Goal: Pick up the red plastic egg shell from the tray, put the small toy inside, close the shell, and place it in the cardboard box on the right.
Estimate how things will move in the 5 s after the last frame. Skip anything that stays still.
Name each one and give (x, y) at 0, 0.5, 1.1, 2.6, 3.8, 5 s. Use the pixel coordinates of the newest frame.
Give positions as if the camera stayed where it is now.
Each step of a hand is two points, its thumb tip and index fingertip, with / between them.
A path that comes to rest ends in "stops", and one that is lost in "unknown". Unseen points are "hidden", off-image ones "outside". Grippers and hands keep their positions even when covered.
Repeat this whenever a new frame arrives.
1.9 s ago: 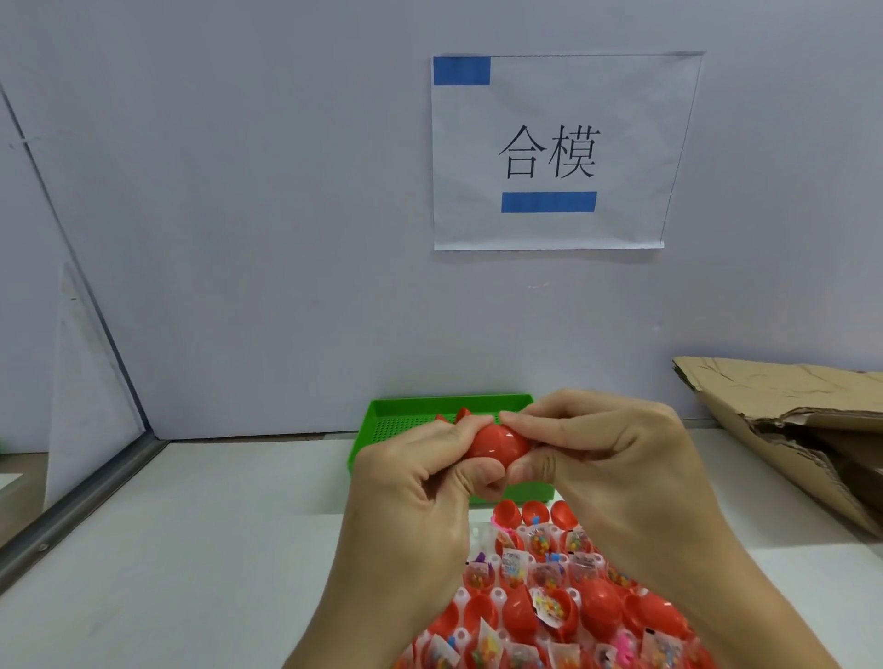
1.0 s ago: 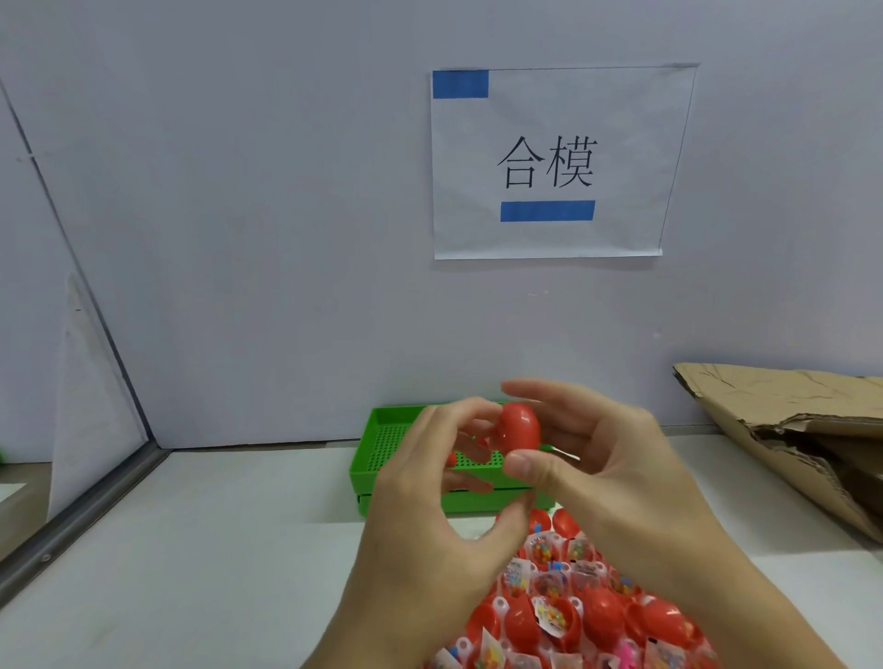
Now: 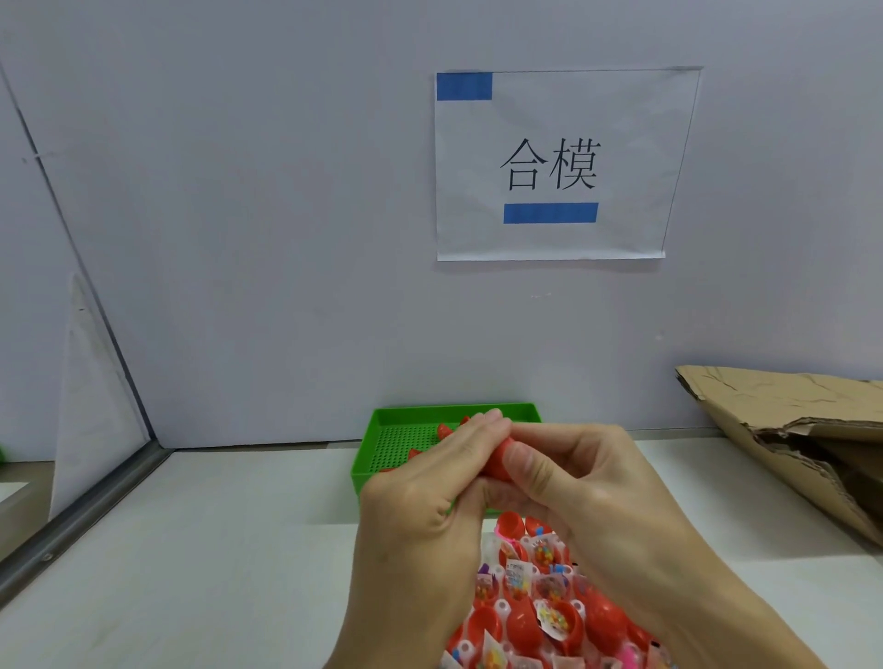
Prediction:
red plastic egg: (499, 459) (501, 458) (512, 434) (505, 448) (508, 432) (793, 377)
left hand: (484, 470)/(484, 392) (489, 474)/(489, 396) (536, 468)/(517, 404) (515, 476)/(515, 415) (497, 430)/(520, 425) (492, 447)/(492, 423)
right hand: (496, 444)/(464, 430) (498, 448)/(465, 432) (536, 395)/(469, 446) (528, 438)/(508, 432) (534, 414)/(504, 440) (740, 378)/(731, 383)

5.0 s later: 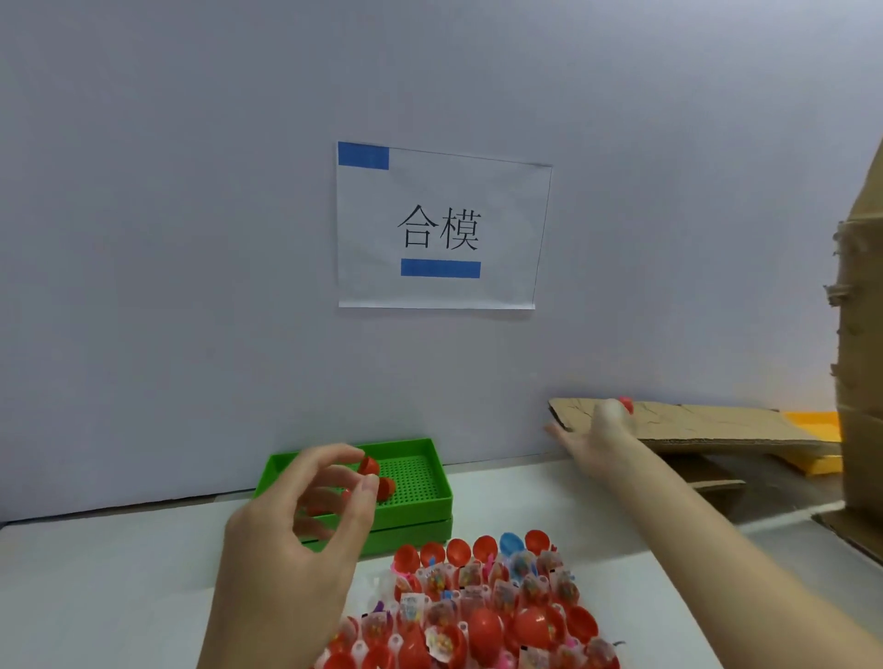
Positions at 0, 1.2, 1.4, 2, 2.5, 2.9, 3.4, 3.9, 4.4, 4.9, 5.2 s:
red hinged plastic egg shell: (406, 571) (393, 577) (393, 574) (367, 522) (379, 494) (399, 505) (401, 521) (401, 521) (413, 513) stops
small pink toy with clear packet: (406, 584) hidden hidden (370, 513) (378, 488) (407, 500) (417, 509) (413, 521) (413, 493) (409, 503) (414, 503)
left hand: (375, 489)/(377, 467) (346, 567)/(357, 555) (355, 559)/(358, 554) (410, 537)/(364, 487) (413, 502)/(392, 477) (450, 529)/(419, 497) (448, 532)/(433, 510) (441, 526)/(433, 496) (432, 503)/(431, 489) (428, 513)/(430, 497) (433, 515)/(430, 496)
right hand: (588, 409)/(585, 413) (422, 555)/(393, 536) (404, 561)/(394, 552) (389, 499)/(385, 503) (413, 475)/(409, 447) (422, 493)/(403, 462) (413, 509)/(399, 482) (411, 501)/(399, 483) (426, 483)/(410, 471) (426, 486)/(420, 484) (426, 489)/(414, 481)

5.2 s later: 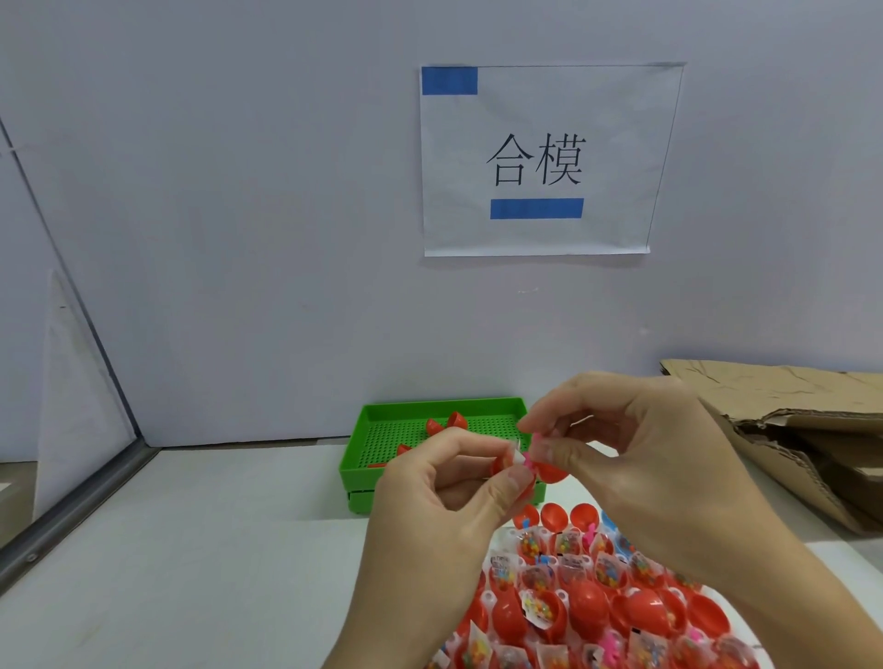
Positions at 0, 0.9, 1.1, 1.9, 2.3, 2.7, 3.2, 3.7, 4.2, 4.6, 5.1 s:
red hinged plastic egg shell: (537, 468) (540, 473) (537, 469) (529, 437) (529, 440) (518, 443) (513, 432) (512, 434) (513, 439) (507, 436) (502, 442)
small pink toy with clear packet: (523, 459) (521, 456) (520, 449) (519, 439) hidden hidden hidden hidden hidden hidden hidden
left hand: (538, 475)/(532, 454) (540, 476)/(546, 447) (532, 471)/(544, 451) (521, 468)/(528, 435) (531, 466)/(527, 419) (508, 459)/(513, 399) (517, 469)/(508, 412) (509, 470)/(513, 400) (511, 476)/(509, 396) (509, 467)/(503, 396) (501, 469)/(505, 399)
right hand: (527, 447)/(517, 435) (535, 456)/(523, 433) (537, 452)/(520, 417) (557, 463)/(533, 412) (552, 470)/(529, 422) (523, 463)/(501, 423) (522, 464)/(514, 416) (519, 465)/(510, 412) (519, 466)/(510, 418) (516, 462)/(500, 404) (503, 457)/(487, 416)

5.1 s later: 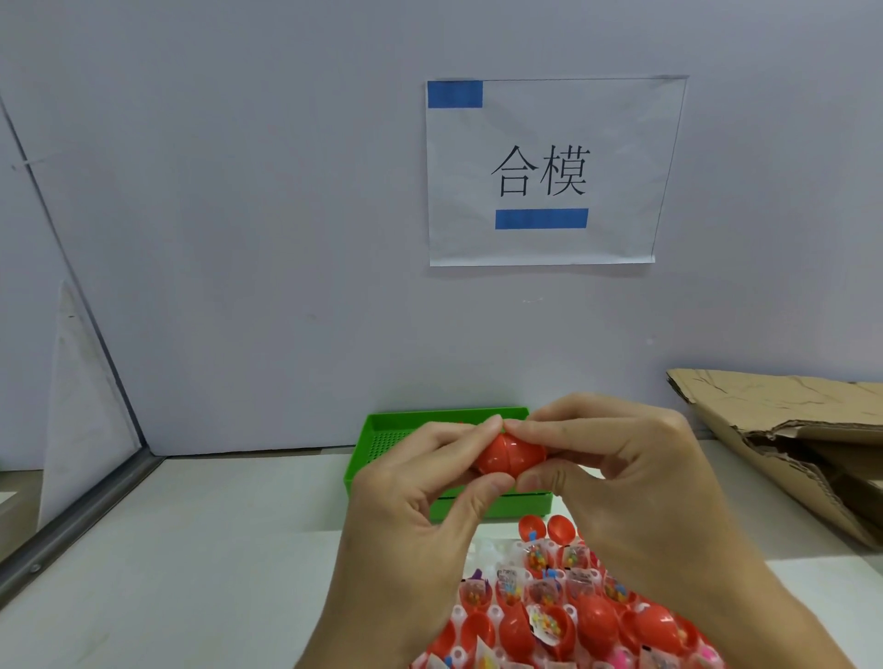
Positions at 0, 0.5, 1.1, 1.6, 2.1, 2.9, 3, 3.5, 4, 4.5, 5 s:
red hinged plastic egg shell: (510, 455) (511, 457) (506, 463) (508, 451) (499, 461) (480, 448) (490, 452) (496, 470) (493, 462) (510, 462) (508, 449)
left hand: (510, 482)/(513, 411) (507, 478)/(516, 411) (499, 470)/(513, 420) (517, 479)/(517, 403) (509, 481)/(505, 415) (498, 469)/(501, 421) (506, 474)/(505, 418) (475, 485)/(501, 435) (499, 486)/(520, 431) (499, 469)/(531, 418) (518, 483)/(533, 404)
right hand: (511, 470)/(495, 428) (518, 482)/(513, 439) (511, 487)/(499, 449) (529, 478)/(512, 415) (507, 479)/(498, 445) (498, 445)/(482, 413) (515, 463)/(494, 428) (507, 470)/(503, 466) (504, 462)/(493, 446) (527, 477)/(497, 441) (515, 445)/(466, 417)

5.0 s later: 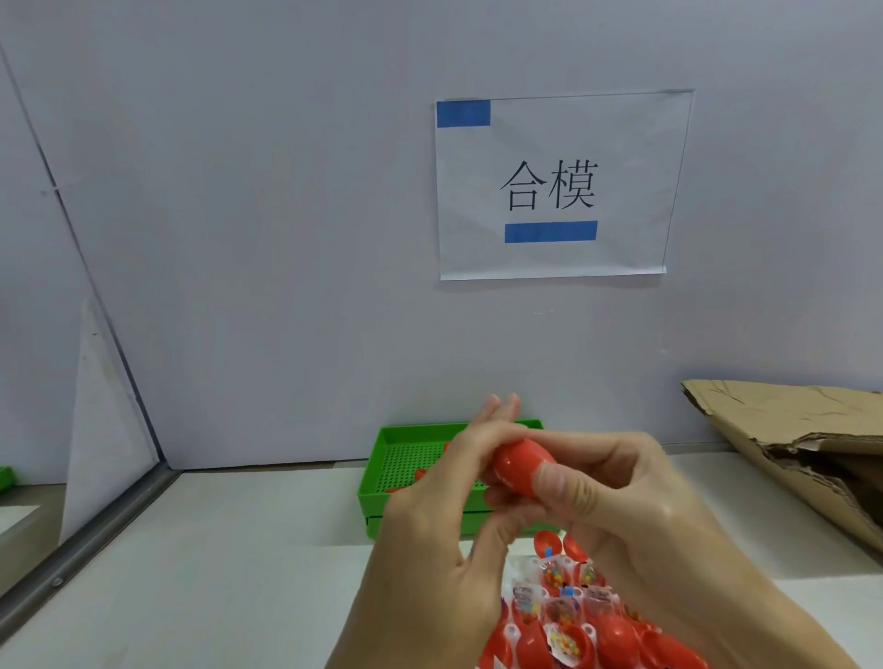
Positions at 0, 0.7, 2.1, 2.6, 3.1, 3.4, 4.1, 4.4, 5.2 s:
red hinged plastic egg shell: (523, 466) (517, 457) (514, 479) (509, 466) (517, 476) (516, 468) (512, 461) (508, 465) (504, 476)
left hand: (533, 500)/(547, 421) (527, 503)/(520, 425) (558, 518)/(535, 431) (547, 505)/(527, 435) (539, 515)/(533, 451) (542, 517)/(530, 422) (530, 511)/(510, 422) (523, 509)/(510, 421) (474, 491)/(506, 445)
right hand: (530, 463)/(480, 433) (501, 509)/(489, 429) (507, 438)/(489, 510) (535, 416)/(462, 482) (535, 432)/(498, 490) (539, 424)/(497, 492) (542, 443)/(511, 445) (539, 453)/(511, 448) (513, 466)/(488, 454)

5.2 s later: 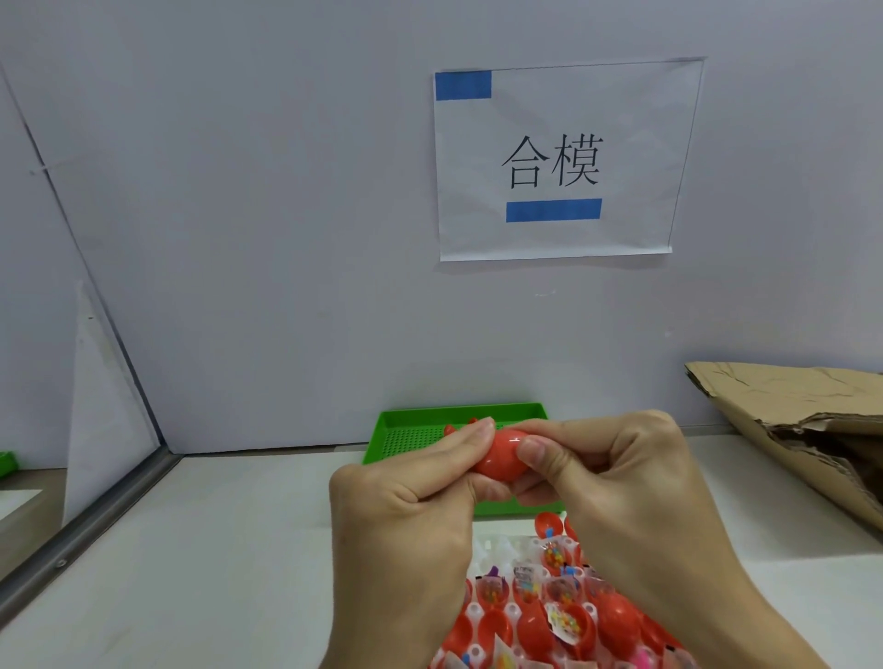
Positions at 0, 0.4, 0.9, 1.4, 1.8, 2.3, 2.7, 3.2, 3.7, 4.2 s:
red hinged plastic egg shell: (505, 454) (513, 430) (526, 420) (529, 435) (533, 432) (542, 444) (542, 441) (537, 440) (525, 442) (528, 425)
left hand: (474, 470)/(507, 422) (537, 452)/(524, 390) (549, 471)/(528, 388) (529, 469)/(532, 409) (548, 468)/(533, 405) (531, 444)/(533, 410) (535, 452)/(531, 398) (540, 467)/(528, 395) (515, 464)/(535, 413) (550, 474)/(539, 386)
right hand: (514, 443)/(489, 432) (550, 408)/(510, 419) (563, 385)/(544, 425) (547, 392)/(529, 439) (554, 388)/(531, 434) (553, 377)/(545, 433) (552, 379)/(560, 448) (550, 388)/(546, 439) (546, 410)/(532, 431) (557, 424)/(537, 383)

